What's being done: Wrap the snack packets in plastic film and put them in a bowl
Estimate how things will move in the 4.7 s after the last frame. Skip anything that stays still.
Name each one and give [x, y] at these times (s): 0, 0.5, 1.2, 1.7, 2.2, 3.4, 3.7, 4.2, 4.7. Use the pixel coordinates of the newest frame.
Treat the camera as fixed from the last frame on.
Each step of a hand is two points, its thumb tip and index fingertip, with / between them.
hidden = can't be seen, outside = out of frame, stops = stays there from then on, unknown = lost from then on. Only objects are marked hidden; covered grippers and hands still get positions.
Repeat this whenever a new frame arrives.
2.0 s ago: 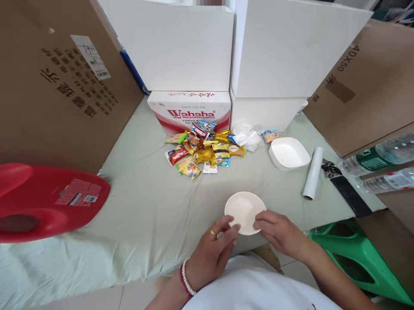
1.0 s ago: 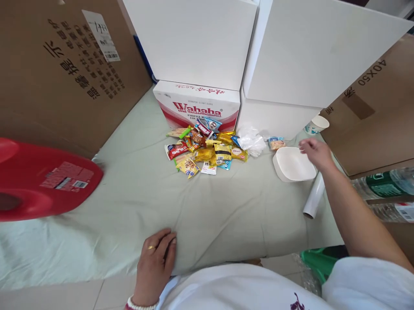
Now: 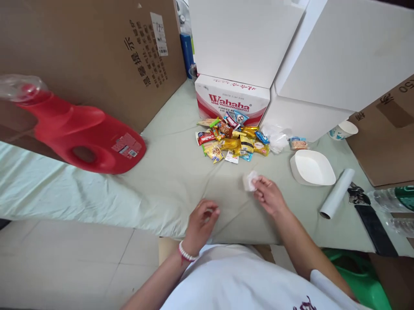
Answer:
clear plastic film sheet: [250, 181] [239, 203] [242, 202] [222, 192] [222, 198] [230, 205] [231, 199] [231, 197] [229, 200]
left hand: [218, 209]/[217, 208] [232, 206]/[226, 209] [232, 208]/[230, 214] [197, 196]/[191, 196] [221, 199]/[217, 204] [222, 192]/[221, 197] [195, 184]/[196, 190] [202, 195]/[203, 190] [217, 200]/[214, 181]
right hand: [254, 179]/[256, 183] [250, 199]/[249, 203] [243, 209]/[242, 212] [243, 205]/[246, 208] [240, 209]/[243, 214] [240, 195]/[239, 201] [254, 190]/[253, 195] [259, 181]/[259, 178] [257, 168]/[254, 166]

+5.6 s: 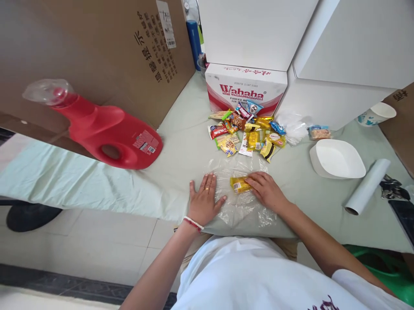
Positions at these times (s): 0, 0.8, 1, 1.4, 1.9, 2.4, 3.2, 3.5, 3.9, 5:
clear plastic film sheet: [242, 195] [238, 194] [239, 193] [232, 183] [233, 183] [232, 181] [231, 178] [228, 185] [235, 190] [248, 190]
left hand: [224, 196]/[217, 176] [219, 222]/[227, 209] [218, 221]/[220, 220] [191, 179]/[189, 178] [209, 193]/[212, 194] [233, 218]/[241, 213] [236, 194]/[246, 184] [230, 197]/[241, 190] [208, 186]/[206, 182] [236, 194]/[239, 182]
right hand: [251, 187]/[244, 180] [263, 223]/[258, 211] [269, 217]/[267, 219] [259, 176]/[261, 179] [260, 177]/[262, 180] [261, 176]/[263, 179] [233, 164]/[232, 163] [243, 193]/[239, 197] [242, 199]/[234, 202] [252, 181]/[247, 175]

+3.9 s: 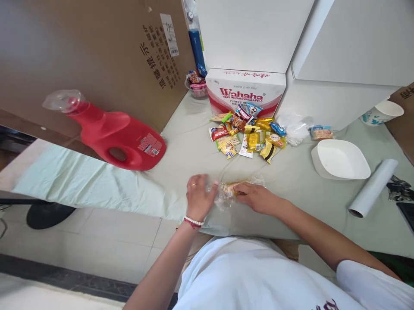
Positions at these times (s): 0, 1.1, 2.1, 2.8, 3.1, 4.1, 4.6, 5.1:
clear plastic film sheet: [234, 190] [246, 191] [227, 184] [329, 158] [324, 152] stops
yellow snack packet: [234, 189] [243, 190] [227, 184] [329, 158] [324, 152] stops
blue and orange snack packet: [321, 133] [321, 133] [321, 133] [321, 133] [320, 131] [335, 120] [336, 163] [331, 163]
left hand: [208, 186]/[206, 182] [236, 195]/[239, 183] [221, 191]/[223, 183] [217, 199]/[220, 197] [218, 201]/[221, 199] stops
right hand: [242, 200]/[234, 202] [251, 181]/[247, 175] [228, 195]/[228, 184] [337, 151]/[338, 151] [327, 133]/[325, 132] [333, 125]/[338, 123] [336, 161]/[337, 159] [333, 134]/[331, 134]

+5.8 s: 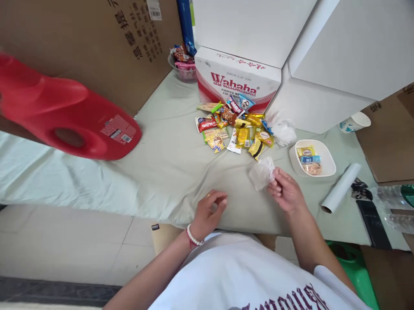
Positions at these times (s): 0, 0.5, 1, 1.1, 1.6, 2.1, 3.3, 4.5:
clear plastic film sheet: [262, 173] [250, 184] [255, 168] [254, 168] [256, 170] [204, 182] [186, 193] [180, 208]
clear plastic tub: [184, 69] [184, 69] [184, 69] [184, 69] [184, 69] [184, 69] [162, 101] [370, 123]
bunch of assorted snack packets: [182, 55] [182, 55] [182, 55] [182, 55] [182, 55] [182, 55] [165, 88] [211, 121]
pink snack packets: [185, 65] [185, 65] [185, 65] [185, 65] [185, 65] [185, 65] [166, 103] [227, 140]
left hand: [224, 198]/[227, 197] [249, 200]/[245, 195] [240, 193]/[240, 183] [243, 190]/[246, 177] [247, 181]/[249, 185] [172, 178]/[177, 179] [161, 196]/[165, 195] [158, 207]/[157, 206]
right hand: [274, 172]/[277, 177] [261, 182]/[263, 186] [257, 179]/[261, 175] [255, 178]/[260, 174] [253, 185]/[256, 177] [238, 169]/[238, 167] [176, 108]/[174, 109] [375, 142]/[374, 134]

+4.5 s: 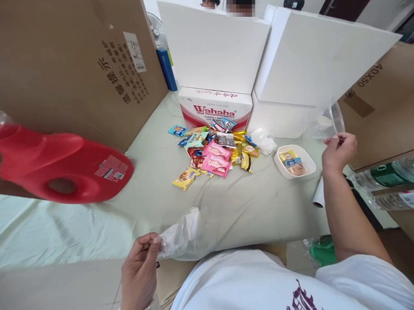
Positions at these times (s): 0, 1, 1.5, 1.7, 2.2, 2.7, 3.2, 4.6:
clear plastic film sheet: [180, 234] [222, 203] [215, 207] [207, 212] [220, 200] [226, 200] [226, 207] [229, 205]
clear plastic tub: [327, 125] [291, 148] stops
left hand: [159, 237]/[157, 238] [202, 198]/[198, 205] [197, 195]/[196, 201] [191, 193]/[193, 199] [222, 212]/[222, 213] [216, 208]/[212, 209] [192, 197]/[186, 198] [212, 214]/[214, 197]
right hand: [337, 139]/[334, 133] [225, 219]/[222, 208] [212, 209]/[214, 201] [215, 198]/[218, 198] [235, 183]/[237, 182] [232, 195]/[233, 194] [258, 181]/[261, 182] [249, 249]/[237, 238]

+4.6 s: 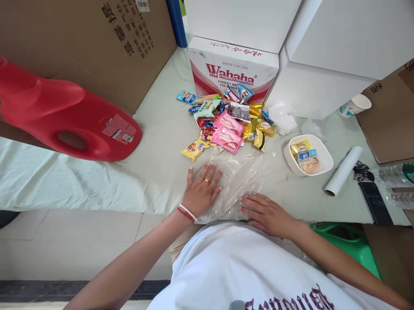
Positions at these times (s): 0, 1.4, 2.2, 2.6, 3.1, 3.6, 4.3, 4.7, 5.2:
clear plastic film sheet: [238, 181] [238, 186] [238, 186] [238, 186] [238, 186] [236, 184] [237, 169] [232, 170] [224, 179]
pink snack packets: [228, 132] [239, 140] [232, 178] [232, 181] [230, 181] [234, 179] [234, 179] [235, 179] [232, 180]
left hand: [219, 187]/[222, 171] [221, 194]/[220, 177] [218, 190]/[211, 173] [218, 190]/[210, 173] [211, 191]/[205, 174] [201, 207]/[207, 207] [193, 189]/[202, 183] [231, 184]/[241, 175] [229, 186]/[237, 180]
right hand: [253, 222]/[242, 212] [240, 148]/[240, 135] [237, 191]/[232, 179] [234, 191]/[229, 172] [236, 191]/[230, 170] [264, 214]/[258, 214] [268, 157]/[266, 152] [236, 157]/[235, 150] [241, 181]/[234, 179]

